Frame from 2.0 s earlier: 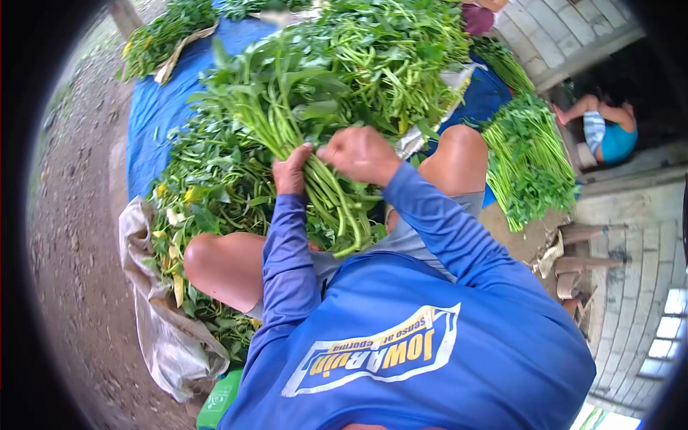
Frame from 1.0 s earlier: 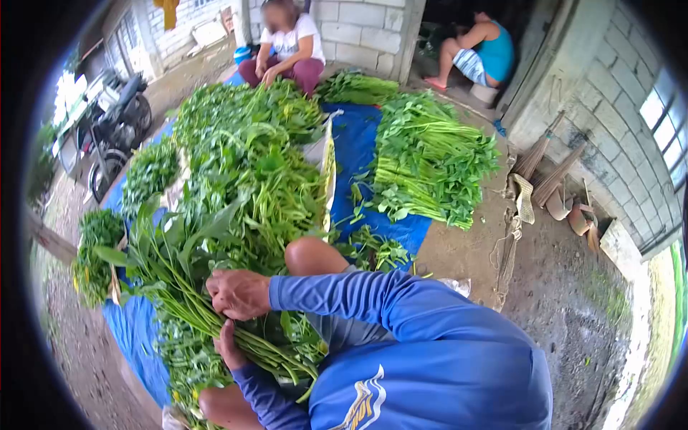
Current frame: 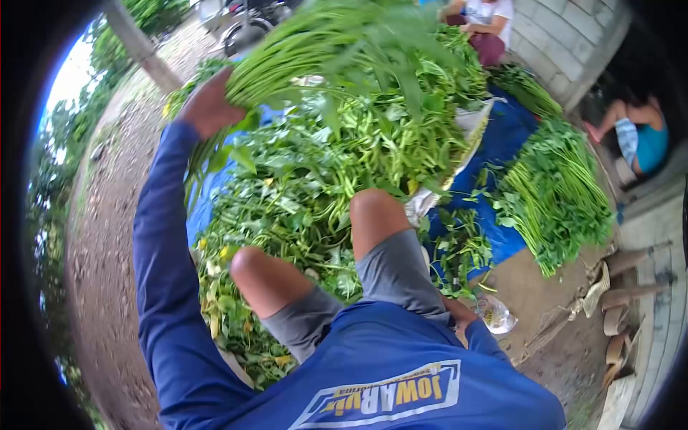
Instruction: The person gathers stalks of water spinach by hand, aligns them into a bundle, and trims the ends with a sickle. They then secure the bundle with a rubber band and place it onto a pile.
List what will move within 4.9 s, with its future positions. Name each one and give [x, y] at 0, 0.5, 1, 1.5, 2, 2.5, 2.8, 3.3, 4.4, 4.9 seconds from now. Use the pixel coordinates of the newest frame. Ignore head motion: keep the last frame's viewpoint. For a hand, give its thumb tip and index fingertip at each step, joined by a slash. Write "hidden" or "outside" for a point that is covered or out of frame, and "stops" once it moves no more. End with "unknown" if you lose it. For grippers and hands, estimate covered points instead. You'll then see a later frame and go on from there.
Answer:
bundle of water spinach: [301, 59] [386, 125] [335, 257] [325, 280] [333, 286] [330, 286] [336, 283] [346, 284] [319, 291] [335, 286]
left hand: [245, 113]/[241, 73] [332, 128]/[352, 100] [327, 268]/[334, 248] [293, 290]/[277, 277] [310, 284]/[311, 271] [311, 287]/[302, 268] [330, 259]/[310, 254] [321, 249]/[315, 256] [260, 253]/[261, 251] [318, 283]/[316, 275]
right hand: [437, 290]/[432, 292] [444, 216]/[434, 196] [336, 246]/[346, 240] [357, 292]/[348, 270] [359, 305]/[353, 282] [339, 282]/[336, 273] [344, 283]/[339, 274] [341, 255]/[343, 253] [318, 277]/[309, 267] [334, 277]/[325, 265]

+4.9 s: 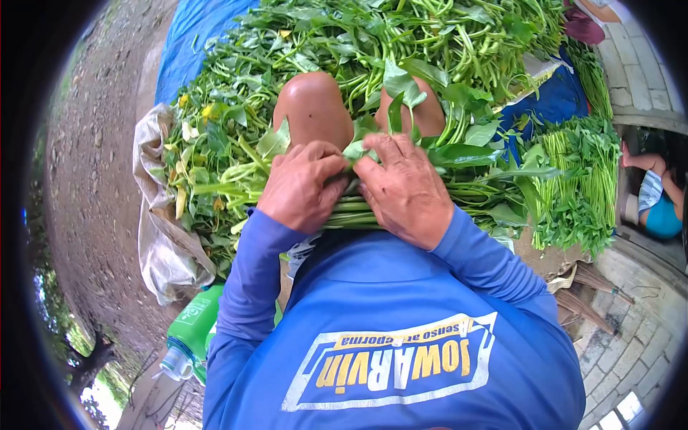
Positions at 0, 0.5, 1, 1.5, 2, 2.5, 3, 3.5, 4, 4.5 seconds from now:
bundle of water spinach: [365, 193] [371, 193] [398, 195] [404, 209] [393, 203] [379, 180] [389, 178] [387, 183] [388, 181] [373, 176]
left hand: [341, 182]/[339, 169] [368, 153]/[338, 138] [392, 172]/[378, 158] [418, 179]/[389, 181] [418, 187]/[401, 187] [388, 159]/[403, 155] [388, 141]/[393, 114] [373, 143]/[418, 128] [386, 153]/[391, 137] [334, 200]/[332, 117]
right hand: [370, 182]/[361, 161] [375, 201]/[379, 183] [391, 172]/[395, 158] [419, 239]/[425, 199] [418, 239]/[417, 202] [413, 211]/[403, 172] [402, 219]/[392, 200] [370, 45]/[375, 21] [404, 183]/[395, 132] [414, 174]/[406, 139]

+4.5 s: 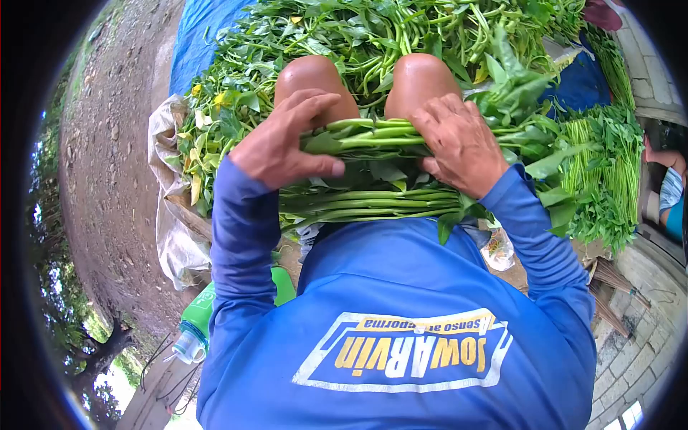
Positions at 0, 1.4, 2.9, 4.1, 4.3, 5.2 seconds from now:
bundle of water spinach: [382, 156] [400, 167] [421, 155] [429, 158] [428, 161] [372, 192]
left hand: [338, 180]/[336, 95] [454, 186]/[471, 116] [367, 160]/[381, 135] [381, 173]/[390, 142] [394, 190]/[402, 148] [304, 239]/[295, 196]
right hand: [427, 155]/[418, 117] [368, 156]/[363, 140] [480, 162]/[459, 112] [495, 163]/[502, 143] [492, 163]/[502, 146] [333, 233]/[331, 176]

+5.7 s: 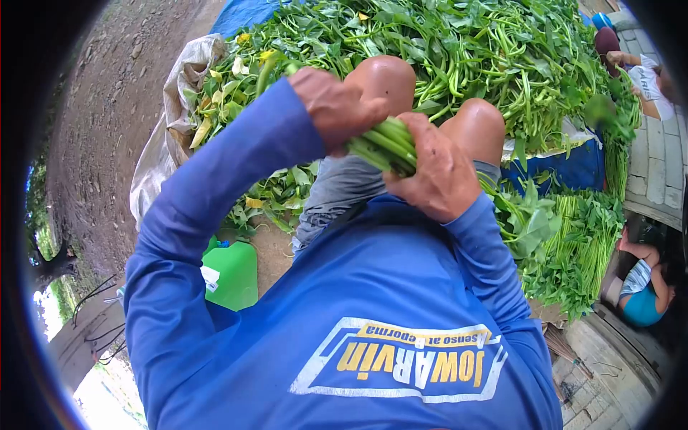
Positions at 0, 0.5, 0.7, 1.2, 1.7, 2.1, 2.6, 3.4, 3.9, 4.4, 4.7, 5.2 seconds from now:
bundle of water spinach: [414, 159] [419, 153] [455, 121] hidden [412, 182] [411, 175] [411, 176] [402, 175] [418, 173] [436, 159] [444, 149] [141, 77]
left hand: [331, 147]/[357, 117] [375, 172]/[394, 111] [459, 144]/[448, 103] unknown
right hand: [393, 170]/[404, 124] [407, 157]/[415, 111] [437, 121]/[454, 61] [430, 175]/outside [509, 221]/[510, 205] [499, 186]/[500, 165] [491, 177]/[495, 162] [532, 172]/[545, 157] [542, 134]/[553, 79] [493, 87]/[490, 84] [505, 78]/[495, 61] [473, 213]/[475, 215]

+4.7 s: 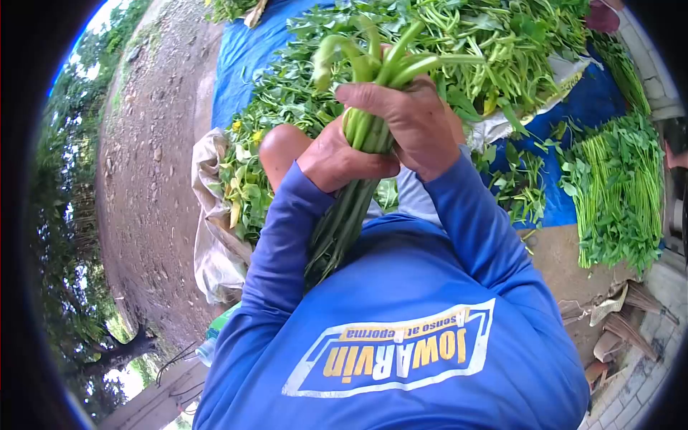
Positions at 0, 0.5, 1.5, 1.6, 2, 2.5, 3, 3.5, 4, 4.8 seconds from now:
bundle of water spinach: [355, 183] [156, 214] [259, 231] [256, 224] [236, 231] [229, 234] [187, 280] [373, 217] [409, 209] [381, 201]
sickle with red-tipped black handle: hidden hidden [554, 160] [489, 88] [205, 172] [200, 169] [433, 69] [489, 239] stops
left hand: [395, 167]/[389, 122] [78, 189]/[81, 157] [253, 192]/[263, 174] [253, 185]/[263, 170] [230, 210]/[237, 190] [217, 210]/[225, 192] [157, 263]/[154, 235] [395, 196]/[403, 176] [440, 197]/[435, 172] [394, 203]/[390, 189]
right hand: [355, 97]/[352, 83] [501, 199]/[504, 200] [560, 168]/[549, 156] [515, 118]/[500, 105] [261, 149]/[255, 131] [236, 152]/[232, 135] [446, 79]/[451, 66] [479, 245]/[486, 246] [424, 158]/[427, 120] [524, 175]/[553, 182]

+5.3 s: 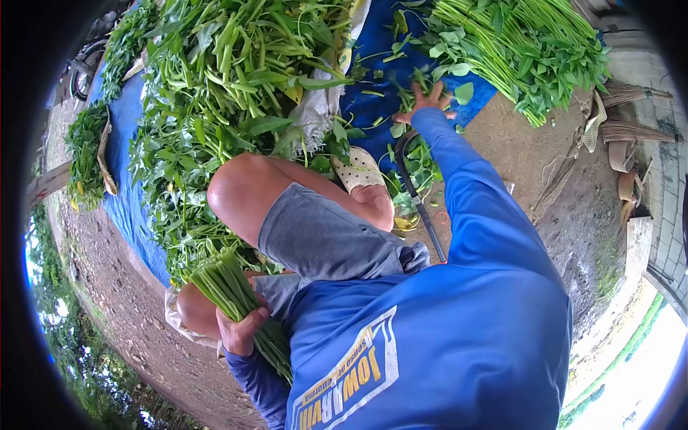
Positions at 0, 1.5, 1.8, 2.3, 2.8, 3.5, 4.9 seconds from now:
bundle of water spinach: [253, 317] [208, 409] [138, 404] [234, 402] [268, 303] [278, 305] [257, 310]
clear plastic bag of rubber bands: [478, 202] [478, 202] [478, 202] [478, 202] [497, 196] [498, 194] [519, 258]
left hand: [260, 312]/[254, 288] [181, 402]/[173, 386] unknown
right hand: [398, 121]/[415, 86] [418, 140]/[415, 139] [436, 146]/[435, 144] [468, 145]/[468, 144] [464, 168]/[464, 163] [473, 175]/[483, 170] [235, 307]/[220, 265]

